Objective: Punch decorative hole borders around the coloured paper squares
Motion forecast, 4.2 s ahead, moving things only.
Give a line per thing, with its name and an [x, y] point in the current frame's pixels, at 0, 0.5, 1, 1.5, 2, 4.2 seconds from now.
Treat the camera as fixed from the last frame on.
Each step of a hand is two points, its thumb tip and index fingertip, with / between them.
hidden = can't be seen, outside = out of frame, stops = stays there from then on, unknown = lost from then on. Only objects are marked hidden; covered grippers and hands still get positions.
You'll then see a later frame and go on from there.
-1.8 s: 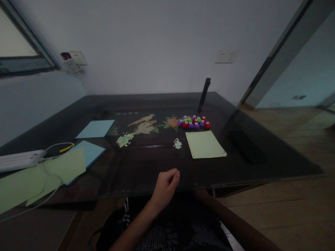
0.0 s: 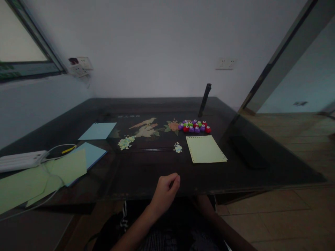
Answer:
right hand: [191, 196]/[189, 189] [191, 195]/[188, 187] [189, 191]/[187, 187] [194, 193]/[191, 188] [197, 195]/[195, 189] [198, 198]/[195, 194]

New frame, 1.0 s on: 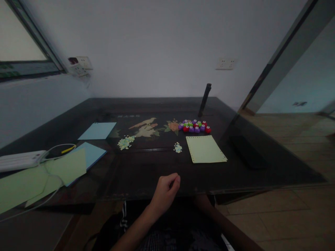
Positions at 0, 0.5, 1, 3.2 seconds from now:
right hand: [189, 191]/[187, 187] [194, 193]/[191, 188] [197, 195]/[194, 189] [198, 198]/[194, 194]

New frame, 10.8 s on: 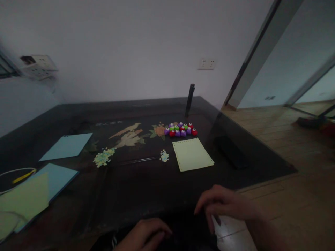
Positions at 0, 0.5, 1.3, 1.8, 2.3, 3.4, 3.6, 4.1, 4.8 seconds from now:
stack of light green punched paper squares: [192, 154] [191, 155] [192, 154] [192, 155] [194, 155] [170, 171] [170, 171] [164, 170] [137, 164]
left hand: [169, 240]/[175, 240] [180, 171]/[181, 157] [200, 178]/[204, 164] [204, 183]/[205, 166] [198, 175]/[203, 163] [153, 178]/[151, 172] [153, 180]/[152, 174] [147, 179]/[146, 172] [122, 170]/[122, 166]
right hand: [204, 213]/[193, 214] [207, 155]/[206, 151] [191, 140]/[190, 138] [189, 139]/[192, 141] [199, 145]/[199, 140] [181, 171]/[181, 165] [181, 174]/[180, 166] [176, 179]/[174, 171] [186, 173]/[183, 168]

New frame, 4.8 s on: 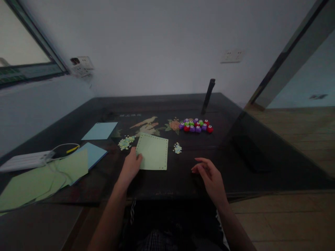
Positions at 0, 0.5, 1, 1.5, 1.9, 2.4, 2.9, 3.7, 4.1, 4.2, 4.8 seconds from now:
bunch of small colourful craft punches: [196, 125] [196, 125] [196, 125] [196, 125] [193, 124] [191, 124] [168, 126] [156, 127] stops
left hand: [140, 154]/[140, 151] [142, 157]/[142, 148] [142, 157]/[144, 149] [150, 144]/[155, 137] [189, 122]/[192, 120] [190, 124]/[191, 122] [167, 126]/[169, 124] [154, 128]/[156, 124] [154, 128]/[155, 123] [156, 131]/[159, 126] [157, 174]/[164, 163]
right hand: [198, 164]/[196, 160] [197, 167]/[195, 164] [196, 167]/[194, 165] [208, 135]/[208, 130] [197, 121]/[197, 118] [192, 122]/[191, 119] [170, 123]/[169, 120] [157, 125]/[155, 122] [170, 117]/[166, 118] [173, 120]/[169, 121] [196, 145]/[192, 145]

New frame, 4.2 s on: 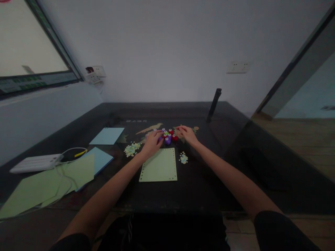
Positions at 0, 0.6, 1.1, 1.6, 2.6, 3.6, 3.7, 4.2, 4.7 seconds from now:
left hand: [163, 139]/[166, 134] [163, 185]/[171, 174] [159, 180]/[167, 171] [159, 179]/[167, 171] [186, 202]/[179, 201] [188, 202]/[179, 200] stops
right hand: [180, 129]/[175, 129] [204, 156]/[200, 157] [206, 160]/[202, 160] [199, 167]/[195, 167] [186, 192]/[191, 196] [185, 187]/[191, 189] [185, 187]/[191, 189] [185, 186]/[191, 188] [185, 184]/[191, 187]

